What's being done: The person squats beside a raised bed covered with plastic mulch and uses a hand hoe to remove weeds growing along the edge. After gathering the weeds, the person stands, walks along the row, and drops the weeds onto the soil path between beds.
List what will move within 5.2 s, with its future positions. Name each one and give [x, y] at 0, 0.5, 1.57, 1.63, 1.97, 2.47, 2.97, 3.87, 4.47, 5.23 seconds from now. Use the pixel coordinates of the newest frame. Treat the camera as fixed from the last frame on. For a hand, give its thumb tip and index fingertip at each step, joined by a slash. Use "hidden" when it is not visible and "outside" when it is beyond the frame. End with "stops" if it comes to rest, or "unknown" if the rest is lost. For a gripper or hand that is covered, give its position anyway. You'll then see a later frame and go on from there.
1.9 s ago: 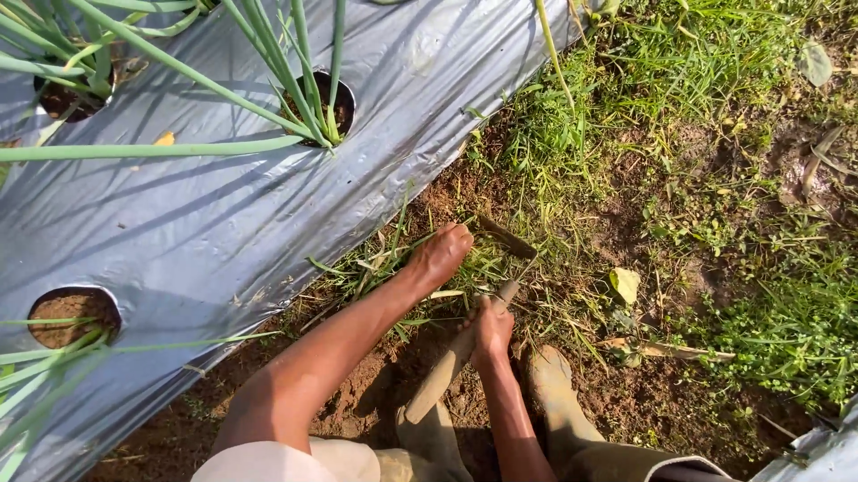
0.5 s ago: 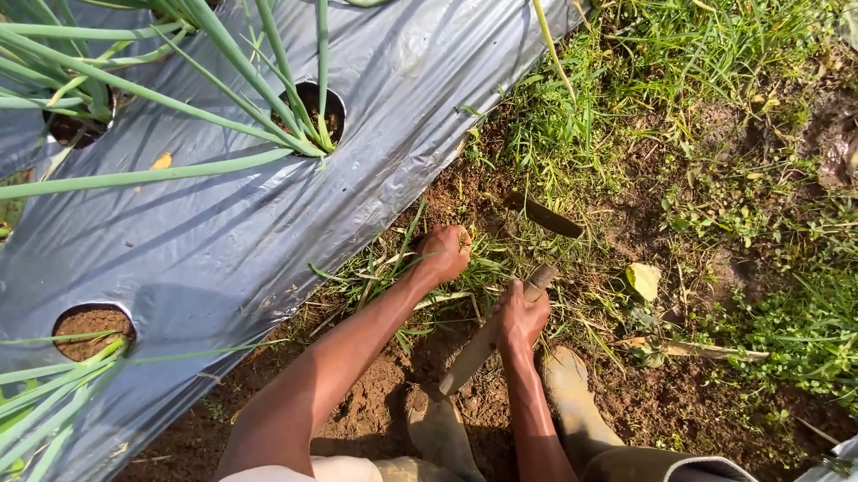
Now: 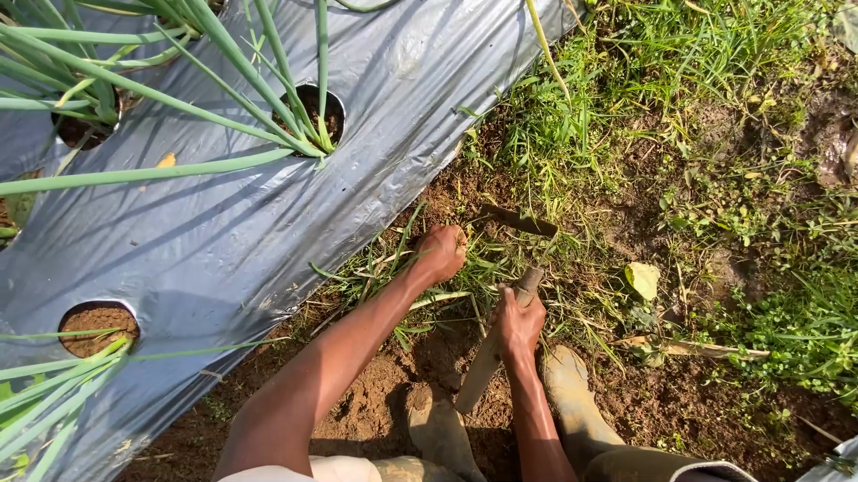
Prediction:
hand hoe with wooden handle: [526, 288] [533, 284] [480, 322] [494, 318] [460, 327] [536, 294] [543, 303] [507, 313] [546, 303] [523, 271]
left hand: [450, 259]/[456, 239] [441, 259]/[433, 257] [454, 256]/[454, 275] [444, 258]/[438, 269] [422, 250]/[419, 269] [386, 245]/[384, 226] [452, 227]/[457, 209] [489, 244]/[487, 256] [474, 246]/[478, 260] [385, 286]/[380, 282]
right hand: [506, 284]/[517, 288] [509, 274]/[507, 290] [462, 316]/[460, 321] [471, 308]/[470, 313] [440, 320]/[437, 323] [508, 283]/[509, 287] [521, 290]/[521, 294] [484, 304]/[483, 307] [516, 289]/[518, 292] [500, 272]/[504, 293]

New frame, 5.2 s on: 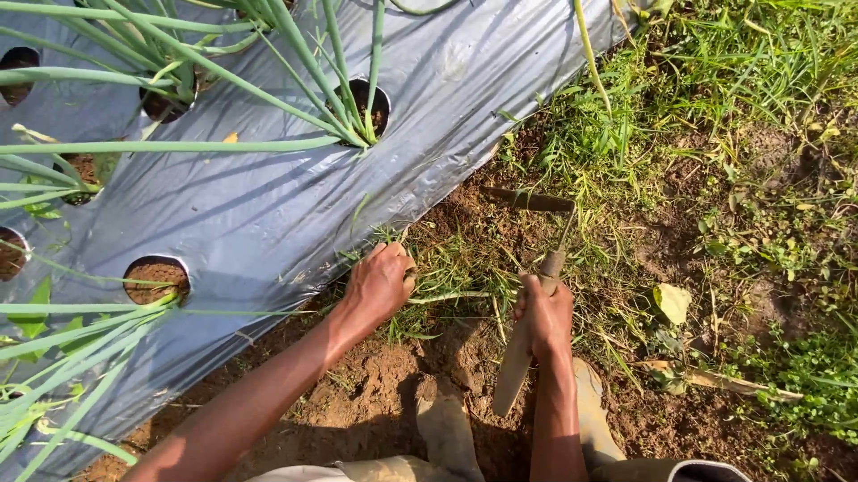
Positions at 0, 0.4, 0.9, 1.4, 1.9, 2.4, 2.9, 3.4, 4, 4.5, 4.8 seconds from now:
hand hoe with wooden handle: [547, 277] [499, 292] [515, 291] [561, 280] [576, 278] stops
left hand: [411, 276]/[408, 272] [432, 254]/[422, 221] [431, 232]/[421, 238] [422, 238]/[422, 237] [488, 212]/[484, 211] [486, 232]/[492, 237] [489, 231]/[490, 231] [481, 190]/[494, 182] [458, 176]/[487, 166] [508, 163]/[524, 149] [512, 156]/[506, 168]
right hand: [524, 275]/[526, 296] [487, 312]/[490, 310] [497, 306]/[500, 305] [540, 292]/[542, 292] [559, 273]/[555, 284] [557, 271]/[555, 283] [547, 262]/[543, 276] [548, 268]/[543, 279] stops

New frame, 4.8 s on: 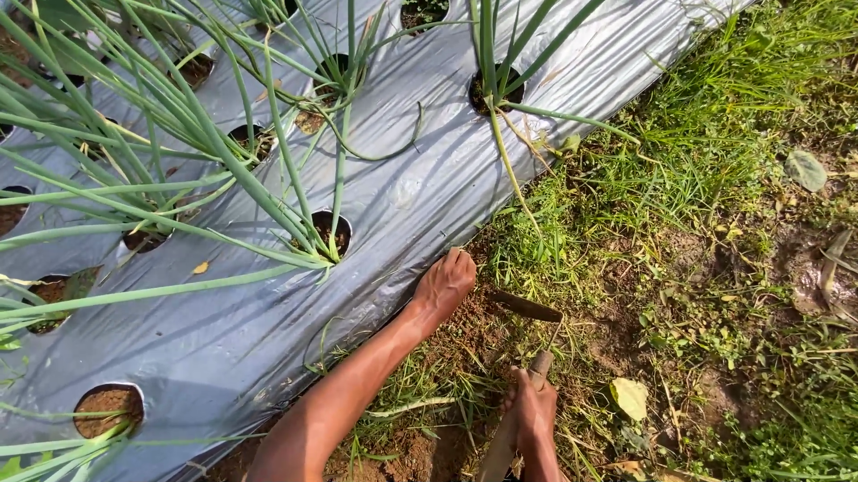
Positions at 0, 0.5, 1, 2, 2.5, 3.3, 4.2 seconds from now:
hand hoe with wooden handle: [536, 374] [533, 375] [517, 377] [455, 445] [454, 451] [434, 406] outside
bunch of pulled weeds: [406, 392] [406, 392] [406, 392] [412, 392] [423, 392] [382, 354] outside
left hand: [467, 264]/[463, 275] [452, 293]/[455, 309] [400, 379]/[398, 397] [394, 372]/[356, 414] [431, 391]/[422, 406] [396, 369]/[402, 390] outside
right hand: [516, 368]/[514, 382] [512, 370]/[509, 384] [495, 373]/[495, 389] [440, 434]/[434, 444] [443, 445]/[439, 445] [416, 410]/[425, 434] outside

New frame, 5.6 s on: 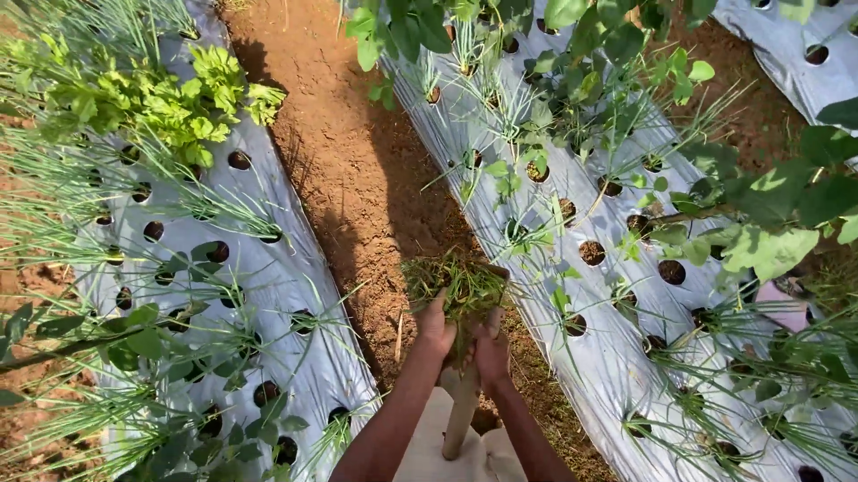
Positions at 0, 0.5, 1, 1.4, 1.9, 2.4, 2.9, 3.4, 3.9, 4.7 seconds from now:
hand hoe with wooden handle: [477, 341] [454, 285] [418, 250] [370, 236] [296, 170] [266, 127] [205, 35] outside outside outside
bunch of pulled weeds: [454, 283] [413, 257] [366, 247] [322, 244] [264, 183] [241, 141] [195, 67] [150, 5] outside outside
left hand: [447, 288]/[442, 293] [399, 262]/[407, 264] [365, 260]/[374, 261] [315, 249]/[330, 262] [236, 177]/[263, 198] [222, 136]/[239, 154] [185, 65]/[201, 85] outside/[151, 12] outside outside
right hand: [472, 327]/[474, 337] [436, 283]/[442, 292] [400, 258]/[412, 262] [355, 249]/[366, 252] [287, 181]/[295, 187] [250, 136]/[259, 139] [194, 42]/[204, 48] outside outside outside

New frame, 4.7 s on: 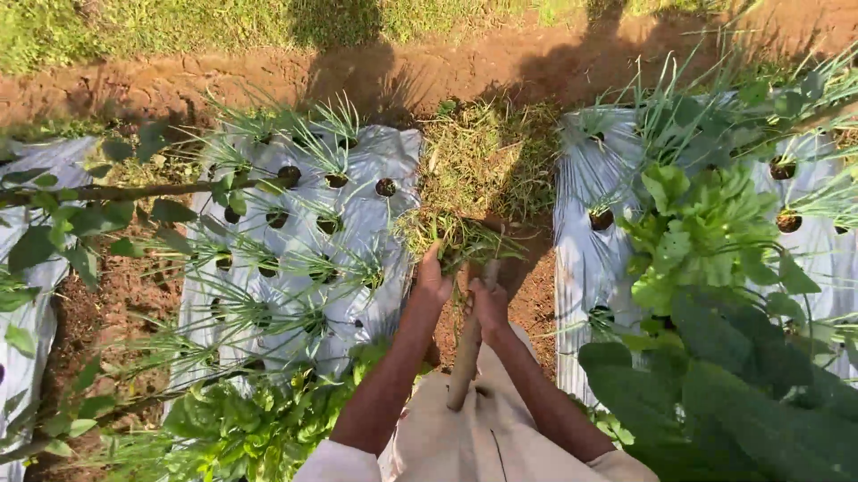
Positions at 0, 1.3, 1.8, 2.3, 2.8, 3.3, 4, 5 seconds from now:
hand hoe with wooden handle: [484, 288] [537, 84] [560, 73] [574, 71] [541, 61] [540, 77] [562, 73] [602, 142]
bunch of pulled weeds: [453, 236] [511, 144] [505, 141] stops
left hand: [444, 245]/[450, 248] [493, 60]/[482, 87] [478, 87]/[464, 98] [504, 36]/[493, 31] [538, 27]/[554, 16] [540, 40]/[552, 38] [530, 52]/[532, 52] [584, 135]/[596, 133]
right hand: [470, 283]/[470, 291] [521, 84]/[522, 90] [544, 75]/[546, 78] [559, 71]/[560, 77] [527, 76]/[539, 79] [525, 91]/[537, 94] [545, 84]/[558, 85] [584, 156]/[590, 148]

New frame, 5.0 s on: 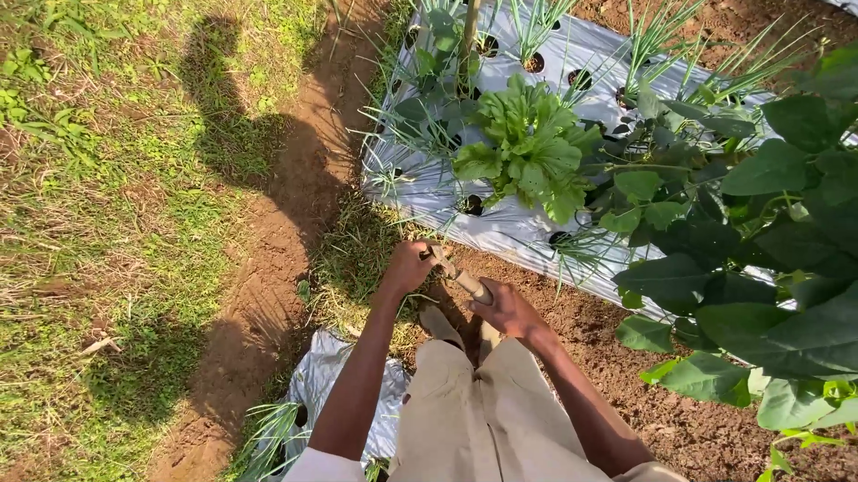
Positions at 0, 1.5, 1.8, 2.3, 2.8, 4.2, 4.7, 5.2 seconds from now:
hand hoe with wooden handle: [469, 284] [502, 321] [502, 327] [513, 332] [498, 327] [528, 356] [536, 362] [552, 400]
left hand: [436, 261]/[435, 245] [455, 271]/[448, 267] [436, 279]/[433, 277] [399, 287]/[414, 278] [410, 289]/[429, 279] [456, 286]/[452, 286] [506, 281]/[490, 275] [559, 324]/[546, 312]
right hand: [480, 312]/[468, 292] [486, 292]/[481, 304] [485, 301]/[485, 312] [494, 308]/[494, 319] [481, 304]/[482, 315] [515, 323]/[511, 334] [546, 331]/[538, 336] [568, 382]/[557, 381]

